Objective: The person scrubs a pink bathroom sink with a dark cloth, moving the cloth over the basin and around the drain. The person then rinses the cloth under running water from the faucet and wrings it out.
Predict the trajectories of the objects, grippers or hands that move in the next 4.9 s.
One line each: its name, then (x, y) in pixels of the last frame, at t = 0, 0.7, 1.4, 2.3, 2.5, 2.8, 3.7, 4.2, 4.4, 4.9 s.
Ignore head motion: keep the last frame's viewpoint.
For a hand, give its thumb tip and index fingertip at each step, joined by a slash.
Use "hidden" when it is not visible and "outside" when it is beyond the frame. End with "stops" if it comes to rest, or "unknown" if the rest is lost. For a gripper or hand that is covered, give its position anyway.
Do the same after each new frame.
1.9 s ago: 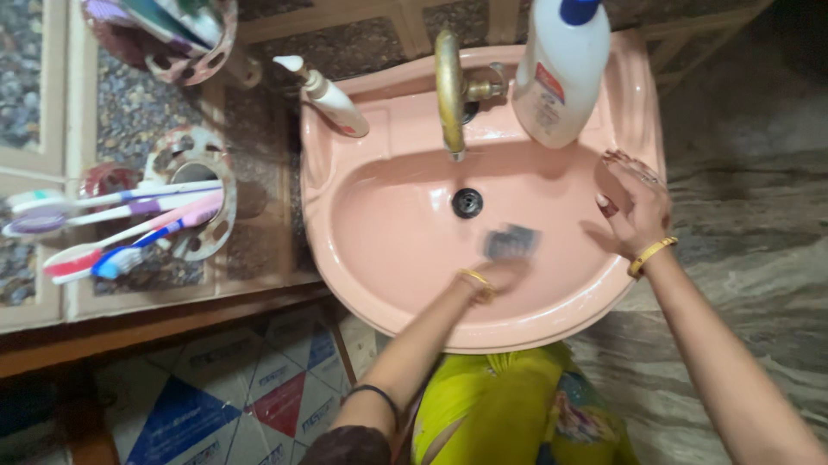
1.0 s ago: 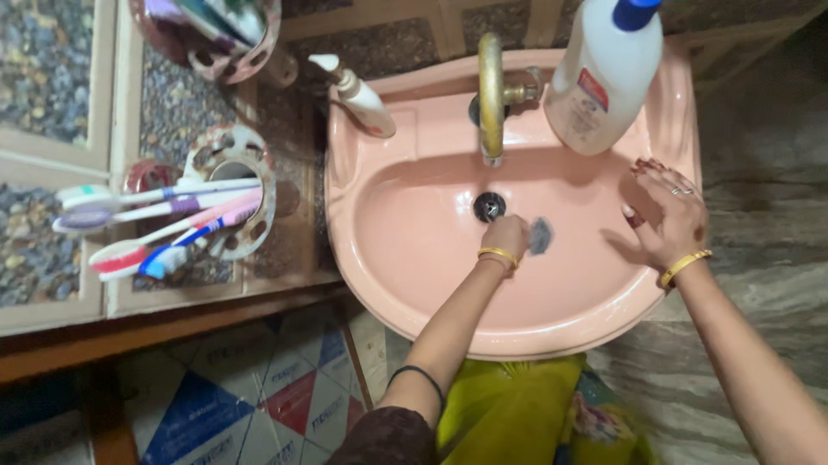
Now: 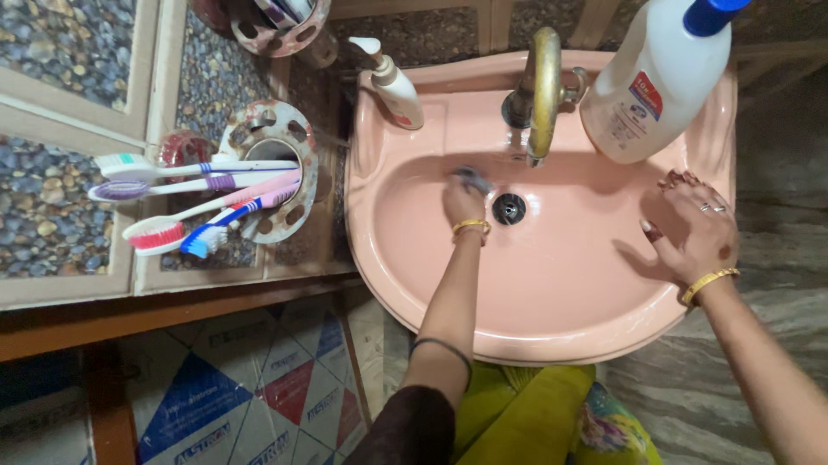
dark grey scrubbing cloth: (471, 180) (450, 225) (572, 249) (579, 245) (589, 238) (573, 231) (549, 271) (597, 205) (594, 236) (543, 215)
left hand: (468, 183)/(464, 178) (449, 241)/(458, 224) (572, 278)/(583, 240) (588, 241)/(579, 227) (575, 237)/(566, 231) (557, 206)/(555, 209) (574, 291)/(559, 265) (635, 214)/(616, 198) (618, 251)/(607, 235) (593, 233)/(562, 215)
right hand: (646, 222)/(663, 193) (660, 219)/(674, 187) (674, 211)/(680, 185) (598, 260)/(585, 252) (603, 239)/(594, 236) (605, 236)/(602, 238) (667, 233)/(669, 217) (668, 232)/(664, 216) (666, 233)/(668, 215) (666, 237)/(665, 223)

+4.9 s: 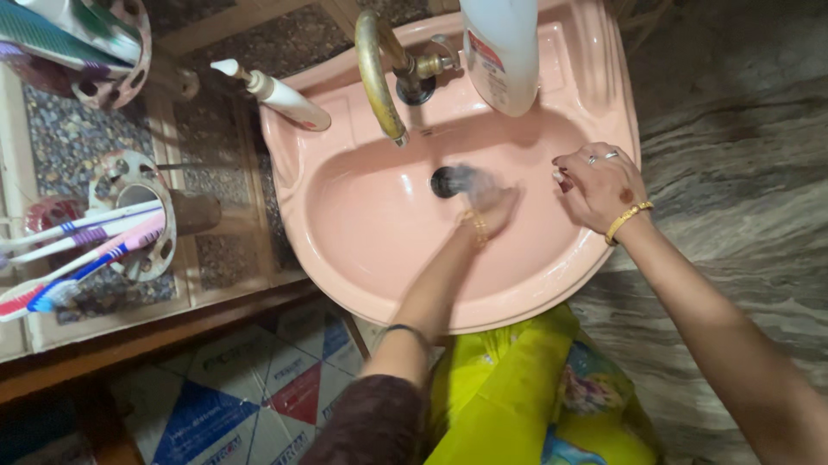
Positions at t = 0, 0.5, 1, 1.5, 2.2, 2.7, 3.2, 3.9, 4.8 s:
dark grey scrubbing cloth: (474, 183) (346, 216) (376, 265) (505, 276) (425, 238) (531, 178) (497, 169) (498, 227) (442, 133)
left hand: (520, 190)/(494, 178) (420, 270)/(394, 244) (418, 290)/(396, 273) (501, 316)/(527, 297) (452, 271)/(451, 240) (556, 227)/(553, 184) (526, 193)/(513, 156) (502, 251)/(506, 235) (401, 191)/(434, 148)
right hand: (562, 180)/(559, 167) (563, 189)/(560, 179) (557, 192)/(562, 186) (560, 191)/(569, 192) (539, 198)/(558, 205) (543, 187)/(550, 189) (537, 187)/(547, 193) (529, 196)/(547, 202) (529, 198)/(546, 208)

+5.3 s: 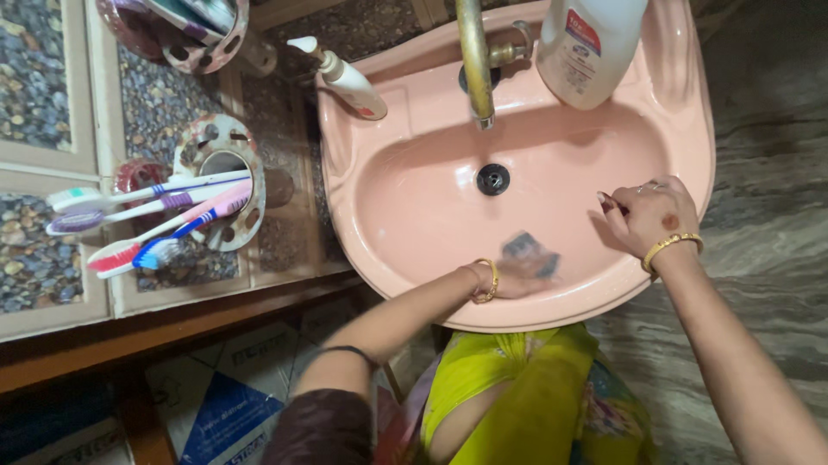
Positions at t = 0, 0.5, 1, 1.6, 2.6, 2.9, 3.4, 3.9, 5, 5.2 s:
dark grey scrubbing cloth: (529, 254) (457, 180) (376, 201) (542, 178) (580, 231) (436, 260) (474, 302) (499, 302) (389, 231) (501, 249)
left hand: (536, 282)/(532, 263) (489, 221)/(484, 190) (397, 256)/(396, 224) (577, 187)/(548, 169) (608, 244)/(606, 228) (457, 276)/(460, 262) (482, 330)/(499, 319) (502, 324)/(500, 295) (437, 262)/(410, 246) (543, 261)/(537, 253)
right hand: (601, 197)/(617, 208) (604, 195)/(620, 208) (597, 200)/(616, 213) (631, 199)/(634, 179) (612, 205)/(616, 198) (596, 208)/(610, 210) (592, 211)/(611, 217) (530, 268)/(536, 265) (536, 256)/(538, 252) (543, 252)/(546, 250)

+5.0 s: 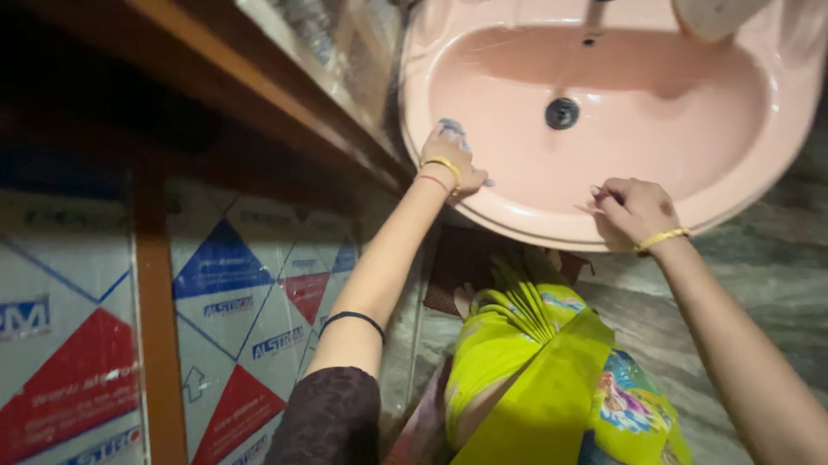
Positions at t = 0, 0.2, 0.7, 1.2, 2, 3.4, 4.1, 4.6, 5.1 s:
dark grey scrubbing cloth: (453, 137) (551, 199) (484, 144) (620, 171) (596, 198) (606, 204) (608, 231) (680, 202) (803, 171)
left hand: (491, 182)/(465, 163) (593, 218)/(583, 215) (510, 172)/(496, 141) (625, 203)/(633, 179) (606, 211)/(606, 203) (611, 224)/(602, 231) (605, 261)/(602, 214) (657, 271)/(666, 239) (736, 235)/(772, 202)
right hand: (598, 198)/(597, 199) (608, 194)/(608, 197) (685, 179)/(704, 170) (697, 162)/(717, 153) (704, 155)/(720, 158) (694, 163)/(709, 156) (690, 178)/(697, 187) (670, 231)/(673, 218) (788, 202)/(796, 185)

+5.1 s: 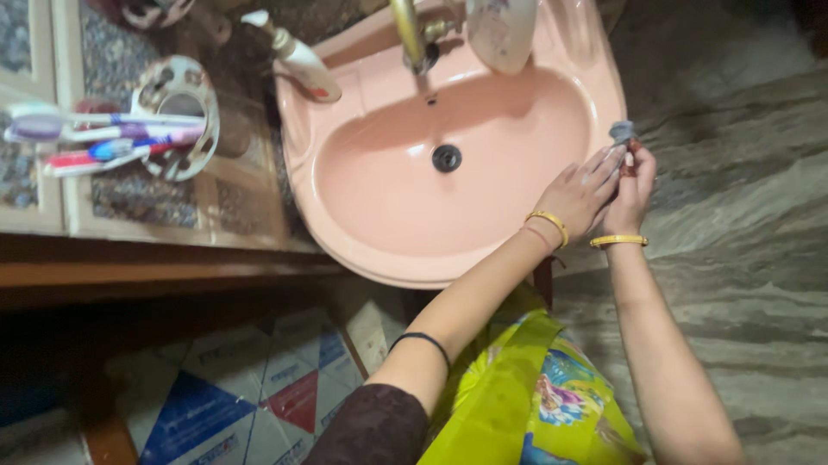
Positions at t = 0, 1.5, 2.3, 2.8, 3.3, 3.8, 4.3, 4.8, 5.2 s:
dark grey scrubbing cloth: (622, 134) (608, 196) (468, 252) (355, 268) (457, 258) (444, 250) (409, 225) (414, 222) (407, 190)
left hand: (603, 205)/(615, 167) (589, 233)/(603, 190) (483, 291)/(475, 256) (385, 284)/(367, 261) (455, 277)/(461, 266) (442, 254)/(436, 251) (373, 219)/(382, 218) (371, 225)/(352, 218) (341, 221)/(336, 222)
right hand: (629, 160)/(630, 143) (623, 117)/(611, 95) (527, 208)/(525, 193) (520, 224)/(527, 226) (519, 213)/(530, 219) (435, 230)/(436, 238) (425, 205)/(422, 209) (434, 206)/(433, 195) (376, 225)/(371, 203)

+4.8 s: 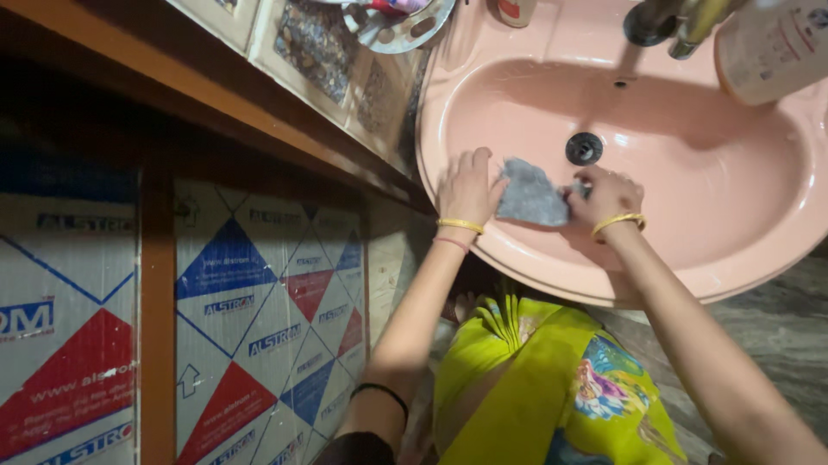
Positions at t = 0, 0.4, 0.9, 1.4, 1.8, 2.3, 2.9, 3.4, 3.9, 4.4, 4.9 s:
dark grey scrubbing cloth: (532, 196) (540, 159) (615, 163) (630, 206) (616, 159) (581, 160) (513, 170) (531, 135) (510, 201) (613, 233) (524, 222)
left hand: (505, 179)/(487, 160) (480, 158)/(474, 156) (471, 158)/(469, 164) (473, 159)/(470, 166) (474, 158)/(471, 166) (473, 153)/(470, 161) (474, 155)/(469, 162) (471, 156)/(466, 163) (458, 148)/(456, 118) (459, 150)/(463, 127) (465, 148)/(469, 135)
right hand: (567, 193)/(569, 181) (487, 178)/(490, 152) (567, 181)/(565, 181) (611, 243)/(609, 229) (578, 190)/(572, 177) (560, 184)/(554, 177) (493, 186)/(492, 160) (494, 158)/(501, 125) (498, 198)/(480, 181) (618, 267)/(587, 251) (550, 227)/(536, 227)

